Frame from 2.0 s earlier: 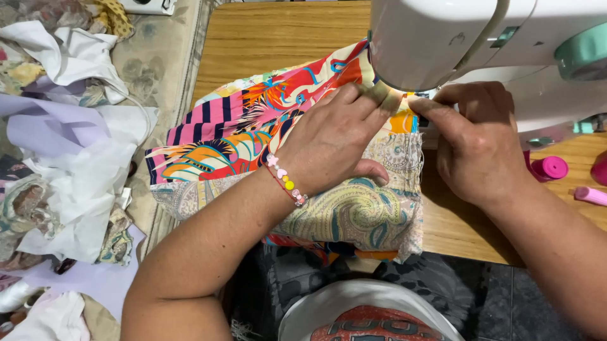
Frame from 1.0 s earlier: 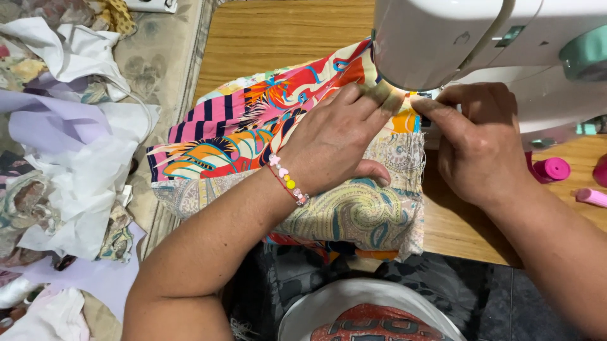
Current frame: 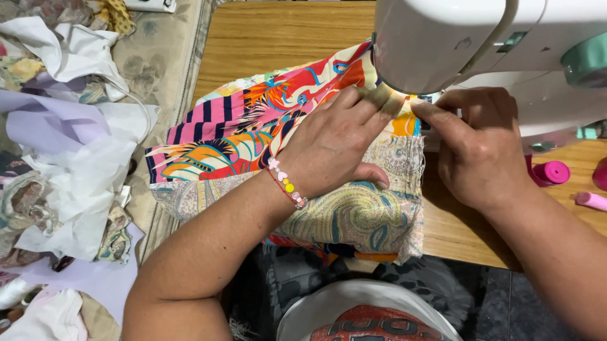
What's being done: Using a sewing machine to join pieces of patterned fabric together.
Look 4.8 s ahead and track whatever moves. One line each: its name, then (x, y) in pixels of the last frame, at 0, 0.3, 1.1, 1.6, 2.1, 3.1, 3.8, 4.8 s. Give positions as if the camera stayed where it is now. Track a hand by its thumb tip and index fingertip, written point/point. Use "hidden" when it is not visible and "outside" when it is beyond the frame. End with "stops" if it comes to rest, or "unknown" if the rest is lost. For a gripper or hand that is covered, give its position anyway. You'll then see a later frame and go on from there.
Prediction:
right hand: (453, 129)/(418, 104) (454, 134)/(418, 104) (455, 131)/(418, 102) (451, 134)/(418, 103) (481, 96)/(459, 96) (437, 130)/(413, 102) (482, 86)/(487, 89) (419, 137)/(404, 124)

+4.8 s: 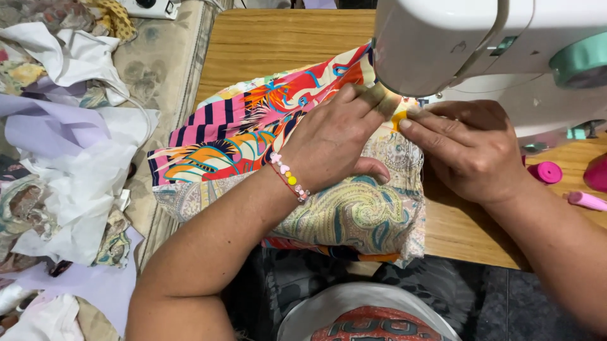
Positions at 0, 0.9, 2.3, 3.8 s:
colorful floral and paisley patchwork fabric: (303, 160) (305, 158) (305, 172) (311, 173)
left hand: (390, 184)/(398, 100) (391, 176)/(390, 104) (390, 221)/(407, 202) (408, 171)/(407, 166)
right hand: (417, 136)/(402, 124) (420, 135)/(403, 122) (407, 230)/(399, 225) (417, 181)/(406, 154)

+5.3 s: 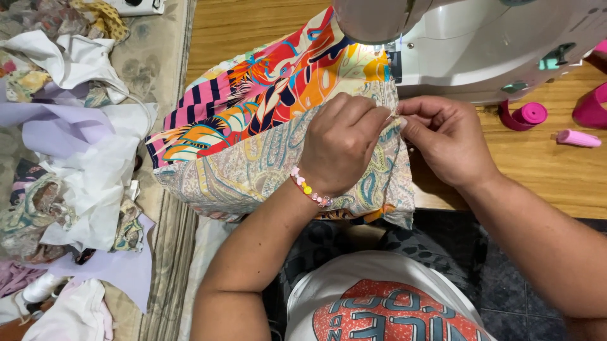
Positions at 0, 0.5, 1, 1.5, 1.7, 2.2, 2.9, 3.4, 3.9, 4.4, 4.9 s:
left hand: (392, 115)/(389, 111) (390, 106)/(387, 109) (390, 106)/(384, 106) (386, 102)/(382, 105) (384, 105)/(381, 108) (382, 114)/(388, 113) (417, 134)/(388, 112) (377, 117)/(381, 129) (397, 123)/(379, 114) (340, 34)/(355, 13) (354, 28)/(357, 29)
right hand: (399, 123)/(392, 111) (395, 121)/(391, 105) (393, 120)/(389, 103) (403, 114)/(393, 104) (387, 110)/(384, 99) (391, 115)/(391, 113) (426, 144)/(396, 114) (407, 114)/(396, 97) (388, 122)/(391, 109) (382, 109)/(386, 112) (380, 108)/(384, 112)

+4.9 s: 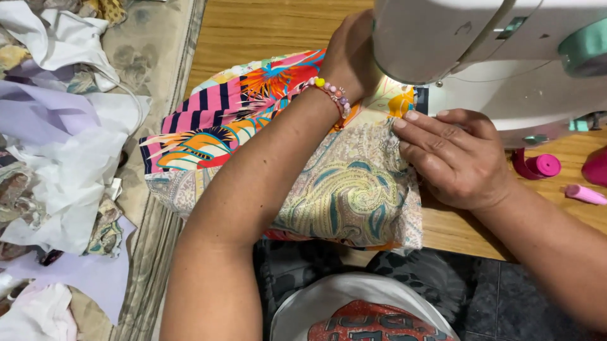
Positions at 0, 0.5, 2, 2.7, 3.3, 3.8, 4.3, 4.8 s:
colorful floral and paisley patchwork fabric: (296, 154) (297, 153) (298, 150) (300, 149) (302, 149) (304, 150) (307, 150) (326, 156)
left hand: (375, 53)/(379, 56) (376, 44)/(384, 44) (345, 52)/(340, 58) (321, 81)/(313, 90) (323, 73)/(312, 83) unknown
right hand: (403, 149)/(405, 151) (405, 145)/(405, 146) (408, 127)/(405, 127) (417, 125)/(410, 116) (426, 129)/(411, 112) (429, 134)/(412, 107) (426, 137)/(414, 105) (428, 132)/(425, 100)

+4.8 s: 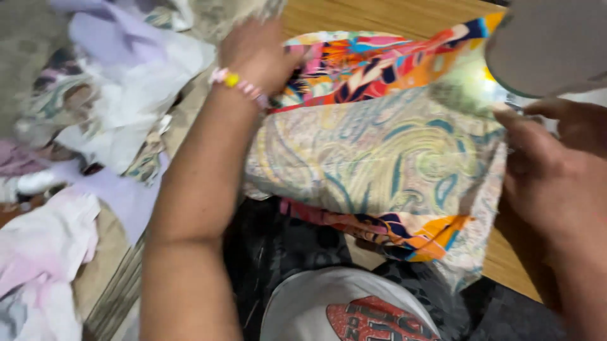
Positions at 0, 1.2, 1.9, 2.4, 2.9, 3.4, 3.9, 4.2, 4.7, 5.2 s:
colorful floral and paisley patchwork fabric: (375, 144) (343, 94) (349, 90) stops
left hand: (323, 54)/(293, 37) (440, 142)/(473, 112) (451, 120)/(480, 112) (450, 121)/(482, 109) (443, 120)/(477, 106) (446, 115)/(484, 103) (447, 112)/(480, 99) (449, 113)/(479, 99) (448, 113)/(481, 95) (447, 115)/(481, 93)
right hand: (489, 144)/(498, 110) (470, 142)/(482, 109) (458, 154)/(449, 145) (470, 148)/(468, 144) (490, 137)/(484, 142) (491, 129)/(488, 134) (497, 129)/(486, 132) (486, 135)/(483, 133) (486, 136)/(480, 136) (484, 131)/(481, 134)

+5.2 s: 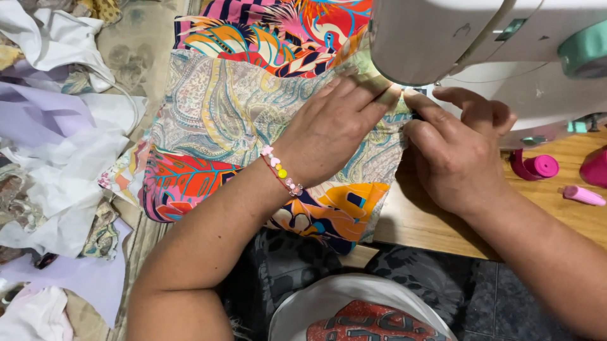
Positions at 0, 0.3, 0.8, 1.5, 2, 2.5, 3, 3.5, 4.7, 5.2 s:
left hand: (374, 119)/(398, 92) (379, 119)/(399, 92) (378, 116)/(394, 92) (374, 113)/(384, 103) (384, 125)/(398, 105) (370, 117)/(389, 108) (369, 119)/(382, 111) (365, 116)/(392, 93) (386, 156)/(386, 83) (389, 153)/(374, 84)
right hand: (414, 126)/(411, 130) (414, 127)/(412, 127) (420, 125)/(410, 124) (422, 120)/(411, 122) (420, 126)/(411, 119) (408, 146)/(398, 139) (411, 143)/(410, 139) (405, 150)/(397, 141) (404, 137)/(398, 132) (407, 135)/(398, 129)

